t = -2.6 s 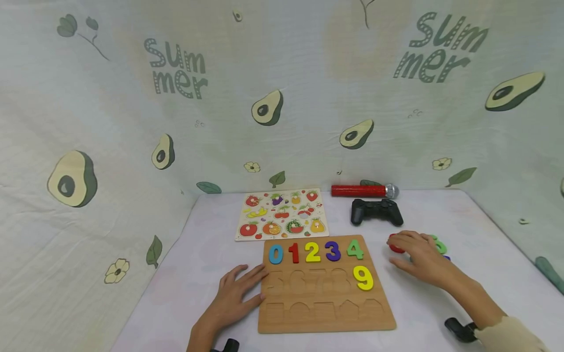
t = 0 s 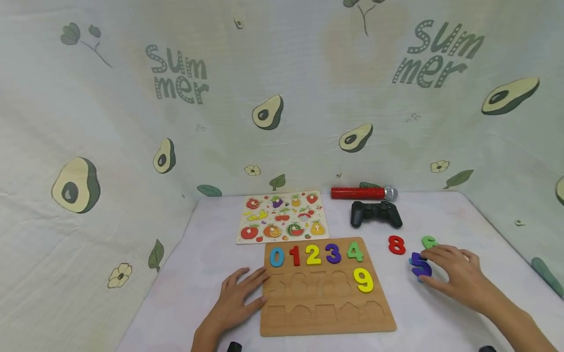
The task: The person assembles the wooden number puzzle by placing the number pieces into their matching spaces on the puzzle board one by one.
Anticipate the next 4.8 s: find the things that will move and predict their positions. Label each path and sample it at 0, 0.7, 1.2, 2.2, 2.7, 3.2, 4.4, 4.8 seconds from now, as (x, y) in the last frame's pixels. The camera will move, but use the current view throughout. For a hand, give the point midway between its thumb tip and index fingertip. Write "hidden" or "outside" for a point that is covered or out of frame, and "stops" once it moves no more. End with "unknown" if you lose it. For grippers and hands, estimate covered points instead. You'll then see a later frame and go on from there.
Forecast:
purple number 5 piece: (421, 265) (400, 267) (379, 271) (352, 275) (342, 277) (331, 280) (301, 284) (291, 284)
right hand: (426, 272) (403, 276) (383, 277) (352, 282) (342, 285) (331, 287) (300, 291) (290, 291)

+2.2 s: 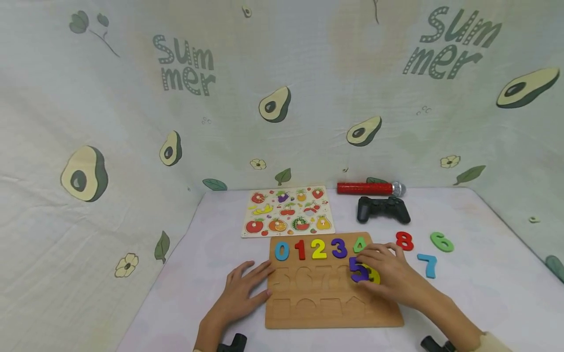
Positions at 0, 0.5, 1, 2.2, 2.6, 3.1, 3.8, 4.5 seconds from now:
purple number 5 piece: (359, 270) (349, 271) (338, 274) (307, 278) (297, 278) (289, 278) (282, 279) (282, 279)
right hand: (359, 277) (349, 280) (337, 282) (306, 285) (296, 285) (287, 284) (280, 285) (288, 285)

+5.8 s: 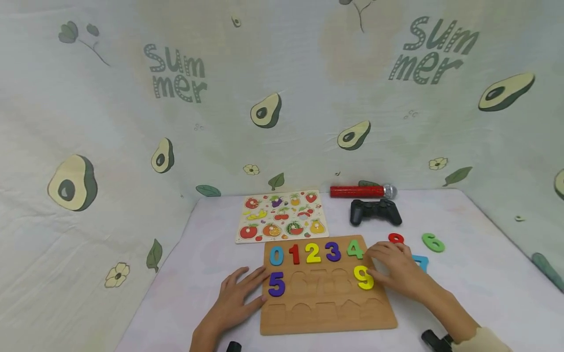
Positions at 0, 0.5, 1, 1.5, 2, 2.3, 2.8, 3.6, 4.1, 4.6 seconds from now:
green number 6 piece: (433, 242) (433, 242) (433, 242) (434, 243) (432, 242) (432, 242) (431, 243) (412, 243) (393, 246) (374, 252)
right hand: (370, 269) (398, 260) (421, 248) (431, 246) (440, 250) (439, 249) (437, 249) (418, 250) (399, 253) (378, 260)

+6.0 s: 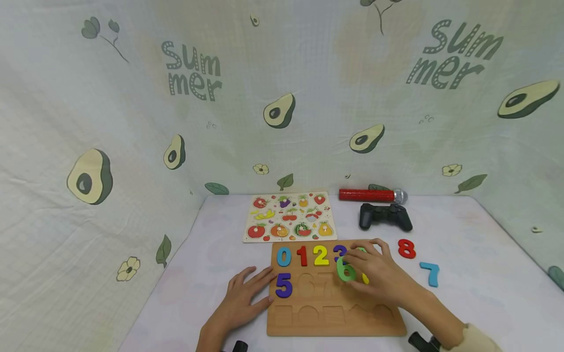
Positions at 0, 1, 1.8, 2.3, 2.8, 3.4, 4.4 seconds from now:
green number 6 piece: (346, 270) (328, 275) (315, 282) (309, 285) stops
right hand: (347, 276) (329, 284) (315, 290) (310, 293) (306, 293) (327, 283) (382, 277)

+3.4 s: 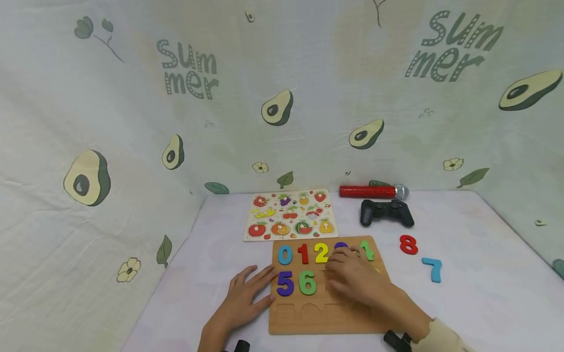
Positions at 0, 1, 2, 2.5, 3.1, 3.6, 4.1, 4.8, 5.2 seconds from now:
blue number 7 piece: (434, 268) (434, 268) (434, 268) (438, 274) (435, 273) (425, 273) (411, 273) (398, 275) (391, 279)
right hand: (329, 281) (384, 274) (423, 276) (433, 277) (432, 279) (422, 280) (408, 280) (394, 281) (386, 286)

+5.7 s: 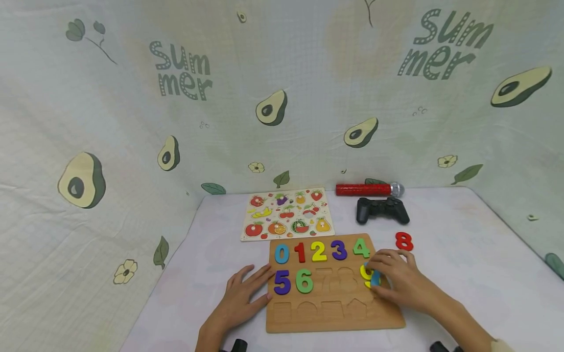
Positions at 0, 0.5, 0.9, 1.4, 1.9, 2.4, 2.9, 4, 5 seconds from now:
blue number 7 piece: (375, 278) (364, 277) (354, 276) (342, 277) (332, 278) (327, 280) stops
right hand: (372, 283) (362, 284) (351, 283) (338, 284) (327, 285) (322, 287) (334, 276) (397, 250) (406, 251)

